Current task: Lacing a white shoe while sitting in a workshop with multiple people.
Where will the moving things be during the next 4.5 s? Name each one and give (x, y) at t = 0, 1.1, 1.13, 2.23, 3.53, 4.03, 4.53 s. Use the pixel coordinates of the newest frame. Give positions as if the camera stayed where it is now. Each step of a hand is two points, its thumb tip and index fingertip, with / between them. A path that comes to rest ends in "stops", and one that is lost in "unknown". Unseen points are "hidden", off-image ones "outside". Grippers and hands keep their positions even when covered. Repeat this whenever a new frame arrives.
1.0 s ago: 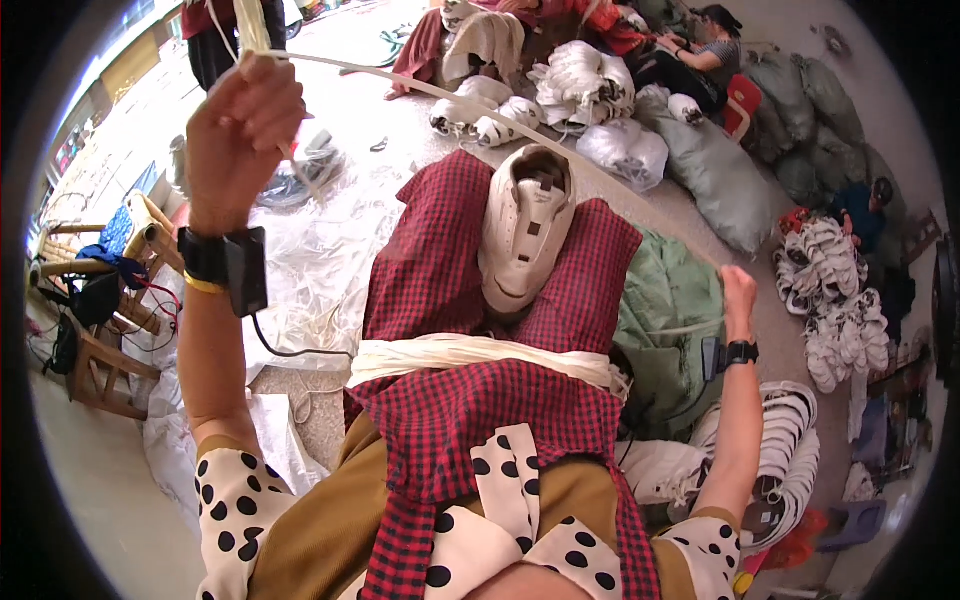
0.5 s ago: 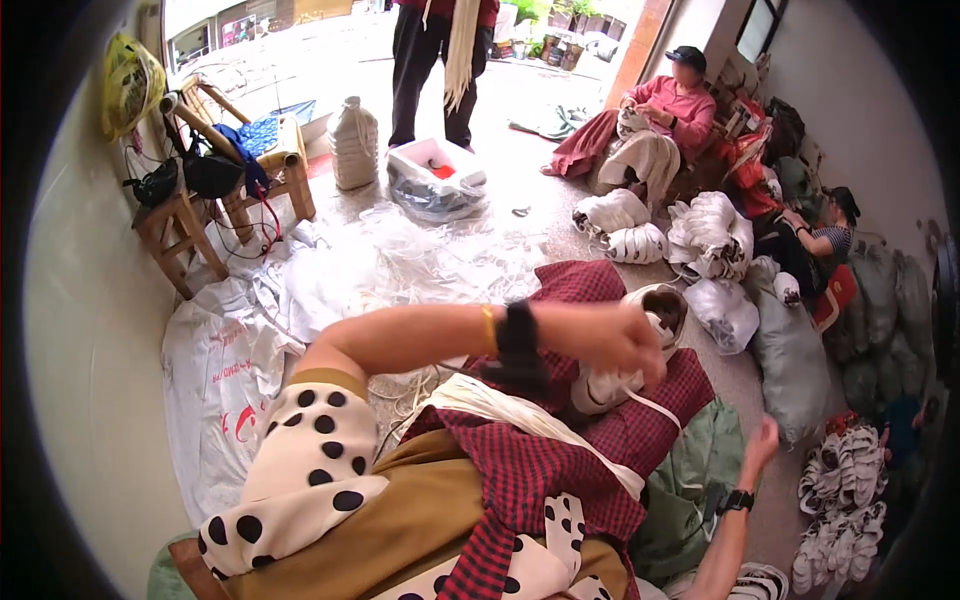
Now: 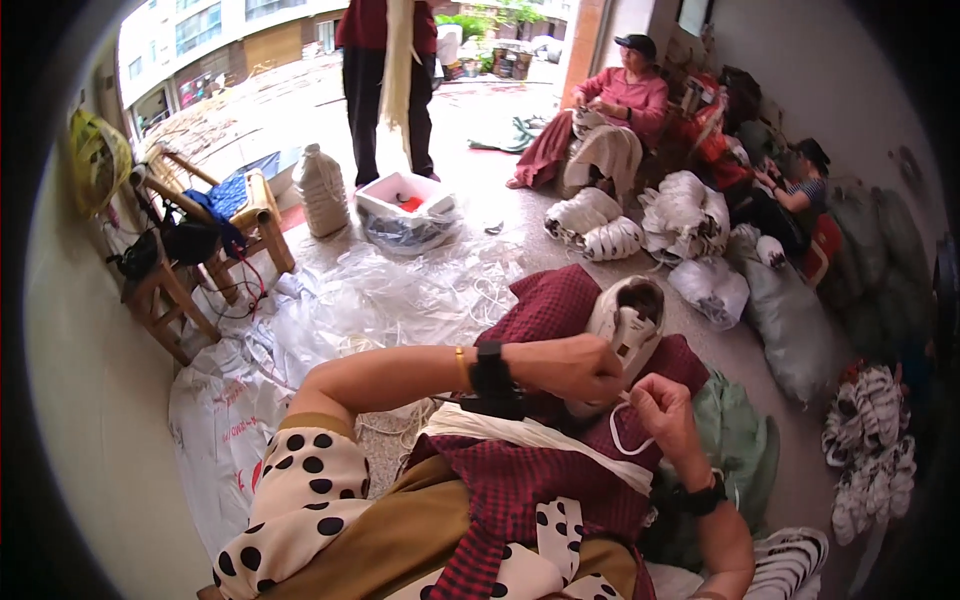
white shoelace: (622, 447) (623, 414) (625, 412) (609, 419) (623, 411) (596, 412) (600, 411)
left hand: (613, 390)/(600, 389) (626, 308)/(626, 302) (625, 306)/(626, 301) (597, 360)/(599, 354) (612, 353)/(601, 350) (588, 353)/(589, 349) (591, 353)/(592, 348)
right hand: (635, 386)/(630, 402) (638, 315)/(636, 320) (639, 313)/(636, 317) (624, 359)/(629, 359) (622, 357)/(627, 356) (605, 356)/(613, 355) (613, 358)/(617, 357)

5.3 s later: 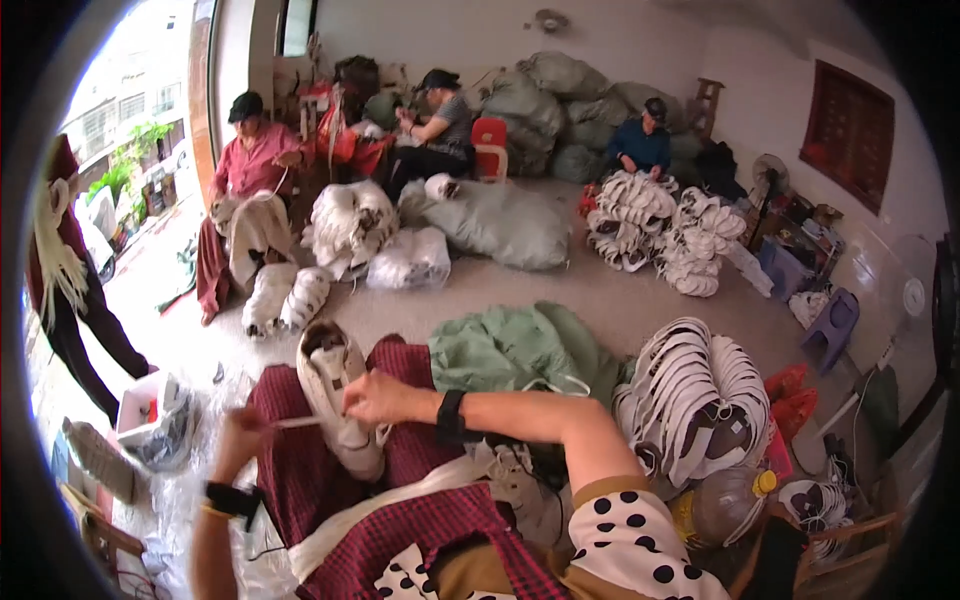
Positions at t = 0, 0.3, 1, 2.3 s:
white shoelace: (305, 421) (261, 430) (370, 401) (338, 421)
left hand: (270, 429)/(265, 434) (89, 444)/(89, 440) (342, 418)/(341, 400) unknown
right hand: (353, 409)/(348, 407) (374, 385)/(373, 383) (414, 386)/(414, 378) (686, 271)/(687, 270)

